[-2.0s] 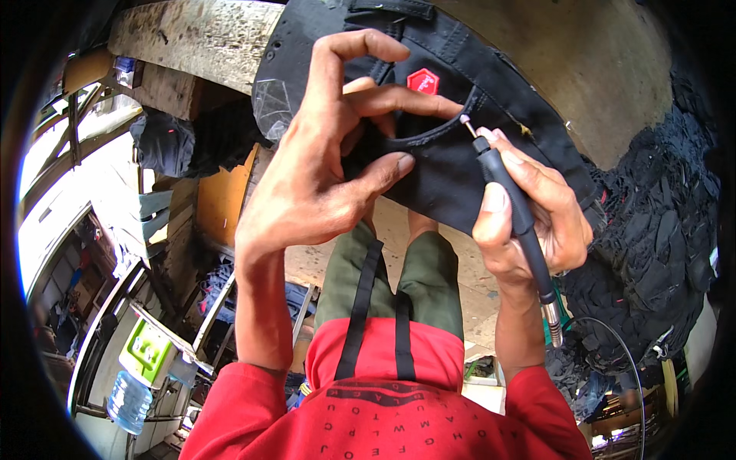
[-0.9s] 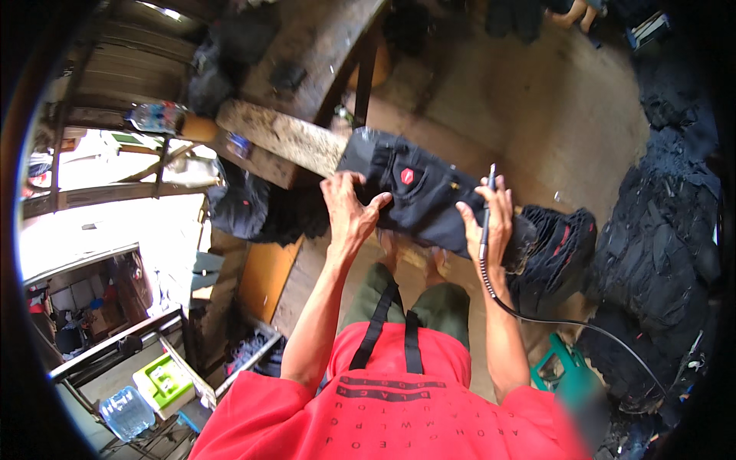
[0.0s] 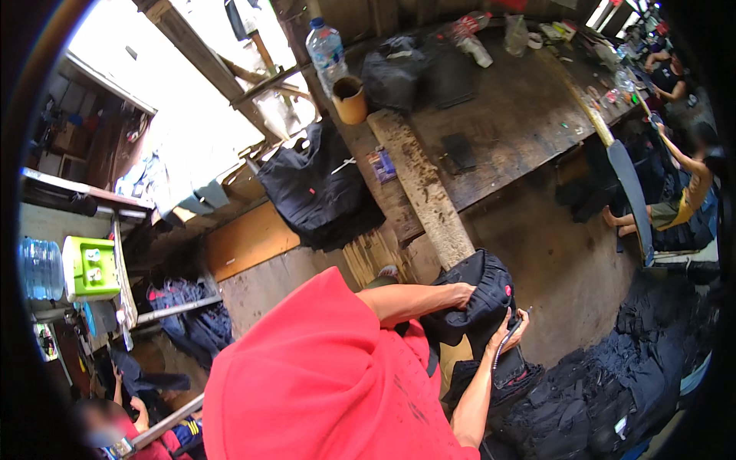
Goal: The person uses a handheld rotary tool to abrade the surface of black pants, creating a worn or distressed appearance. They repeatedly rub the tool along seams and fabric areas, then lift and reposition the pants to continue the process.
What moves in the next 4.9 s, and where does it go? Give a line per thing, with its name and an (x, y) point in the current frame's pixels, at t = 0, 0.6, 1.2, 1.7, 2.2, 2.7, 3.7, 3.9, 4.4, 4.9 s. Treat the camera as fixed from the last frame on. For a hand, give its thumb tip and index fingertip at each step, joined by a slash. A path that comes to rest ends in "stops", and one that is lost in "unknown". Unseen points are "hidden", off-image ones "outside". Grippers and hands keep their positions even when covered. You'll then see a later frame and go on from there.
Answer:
black denim shorts: (477, 297) (463, 278) (463, 282) stops
black handheld rotary tool: (507, 336) (499, 301) (503, 299) (496, 310) (491, 307) stops
left hand: (495, 307)/(496, 309) (478, 249)/(485, 249) (466, 295)/(479, 275) (478, 272)/(484, 255) (477, 268)/(480, 255) (478, 267)/(481, 255) stops
right hand: (513, 307)/(523, 310) (495, 271)/(516, 273) (491, 275)/(510, 273) (490, 298)/(493, 285) stops

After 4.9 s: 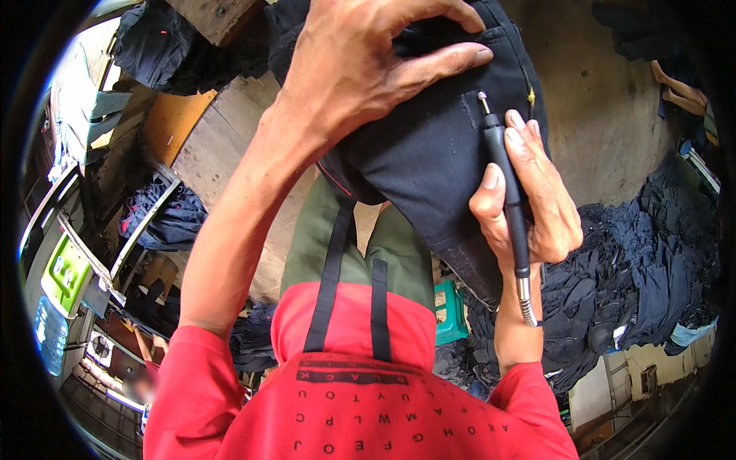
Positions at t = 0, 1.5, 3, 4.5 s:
black handheld rotary tool: (509, 195) (505, 221) (495, 229) (509, 215)
right hand: (505, 162)/(514, 125) (502, 191)/(511, 156) (492, 203)/(495, 166) (503, 179)/(511, 143)

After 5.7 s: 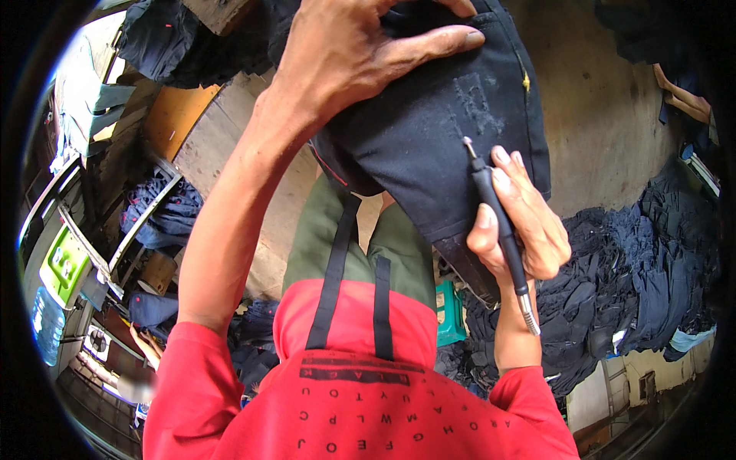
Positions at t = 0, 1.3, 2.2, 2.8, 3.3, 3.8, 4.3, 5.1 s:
black denim shorts: hidden (381, 65) (379, 65) (383, 70) (381, 71) (383, 68) (405, 61) (388, 76)
black handheld rotary tool: (499, 228) (467, 209) (465, 205) (470, 219) (477, 207) (480, 219) (595, 220) (557, 211)
right hand: (497, 200)/(503, 164) (455, 173)/(458, 138) (457, 172)/(456, 134) (461, 186)/(465, 147) (470, 174)/(469, 135) (472, 189)/(473, 152) (607, 175)/(602, 142) (526, 141)/(553, 137)

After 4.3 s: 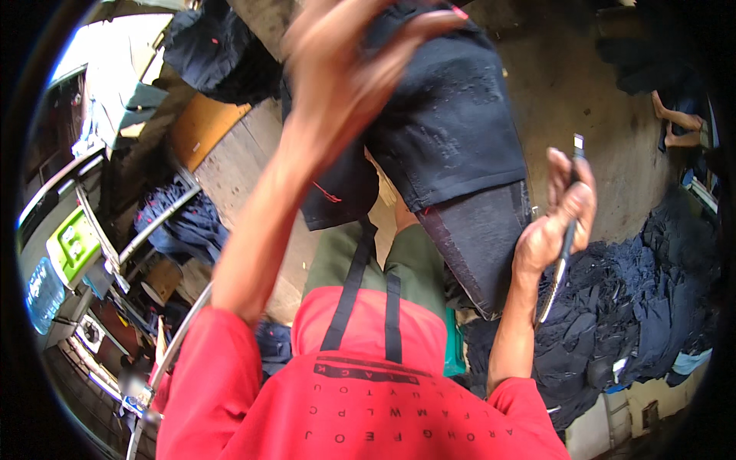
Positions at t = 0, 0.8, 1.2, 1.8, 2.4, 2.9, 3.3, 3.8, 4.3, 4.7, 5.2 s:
black denim shorts: (420, 103) (407, 113) (409, 109) (410, 129) (410, 133) (411, 132) (410, 126) (412, 126) stops
black handheld rotary tool: (570, 224) (539, 221) (471, 265) (450, 277) (454, 276) (458, 275) (479, 270) (461, 271) (468, 270) (472, 269) (477, 267)
left hand: (452, 43)/(437, 26) (422, 201)/(409, 208) (416, 206)/(403, 210) (417, 204)/(407, 208) (416, 206)/(406, 207) (416, 203)/(405, 207) (410, 197)/(399, 197) (408, 193)/(401, 193) stops
right hand: (577, 186)/(573, 161) (511, 164)/(533, 160) (464, 238)/(479, 214) (444, 251)/(444, 236) (452, 253)/(454, 230) (455, 248)/(458, 229) (474, 248)/(478, 225) (456, 247)/(459, 227) (466, 248)/(469, 224) (472, 247)/(476, 222) (477, 246)/(483, 221)

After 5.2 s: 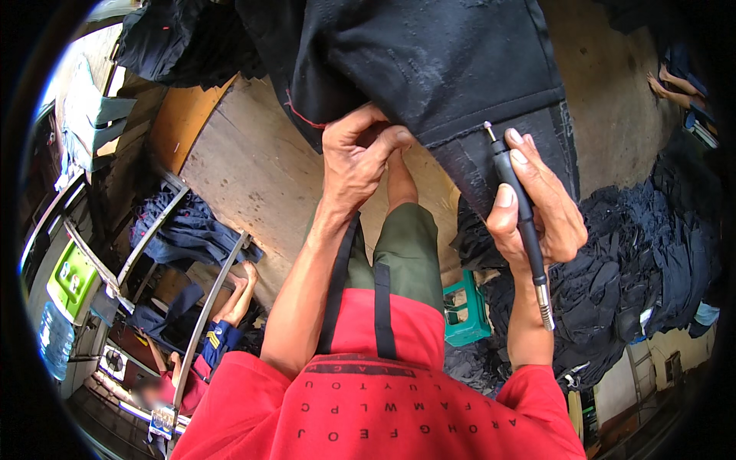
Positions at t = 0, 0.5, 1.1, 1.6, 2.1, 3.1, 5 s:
black denim shorts: (403, 46) (403, 45) (403, 43) (403, 42) (403, 41) (410, 20) (495, 72)
black handheld rotary tool: (521, 213) (530, 208) (539, 207) (547, 205) (556, 203) (578, 149) (526, 213)
left hand: (405, 128)/(400, 129) (405, 129)/(401, 125) (405, 131)/(400, 127) (408, 132)/(401, 126) (407, 132)/(402, 125) outside outside
right hand: (515, 184)/(520, 146) (520, 179)/(529, 145) (530, 175)/(542, 144) (543, 170)/(555, 138) (549, 168)/(566, 138) (553, 76)/(586, 73) (514, 190)/(528, 177)

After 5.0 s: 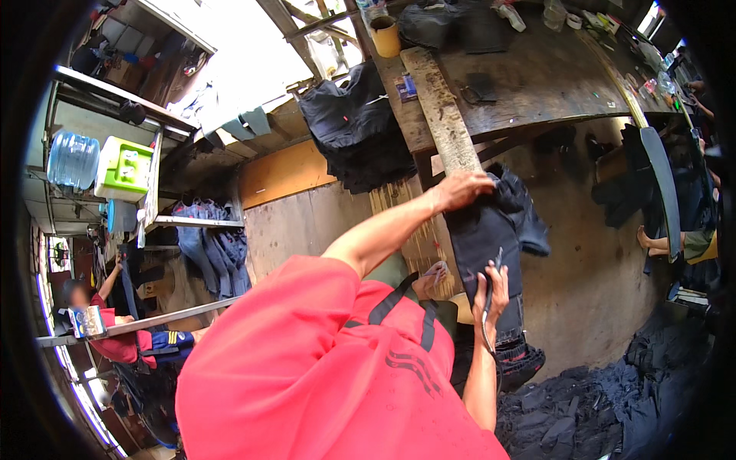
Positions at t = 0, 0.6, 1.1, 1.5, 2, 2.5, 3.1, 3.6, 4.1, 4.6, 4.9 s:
black denim shorts: (489, 228) (483, 208) (482, 210) (485, 197) (485, 197) (476, 207) (477, 199) stops
black handheld rotary tool: (490, 293) (504, 262) (523, 239) (528, 241) (508, 245) (495, 234) (478, 235) (479, 233) (481, 233) stops
loose red thread: (411, 223) (411, 223) (411, 223) (506, 248) hidden hidden hidden hidden hidden hidden hidden
left hand: (482, 194)/(492, 190) (465, 219)/(462, 200) (472, 217)/(471, 190) (504, 231)/(508, 225) (422, 216)/(422, 188) (464, 218)/(468, 189) (457, 219)/(462, 186) (457, 219)/(461, 186) stops
right hand: (486, 282)/(493, 274) (505, 246)/(507, 233) (513, 226)/(523, 214) (519, 228)/(533, 216) (506, 229)/(513, 218) (490, 221)/(494, 208) (475, 230)/(476, 217) (475, 228)/(476, 215) (476, 229)/(478, 215) stops

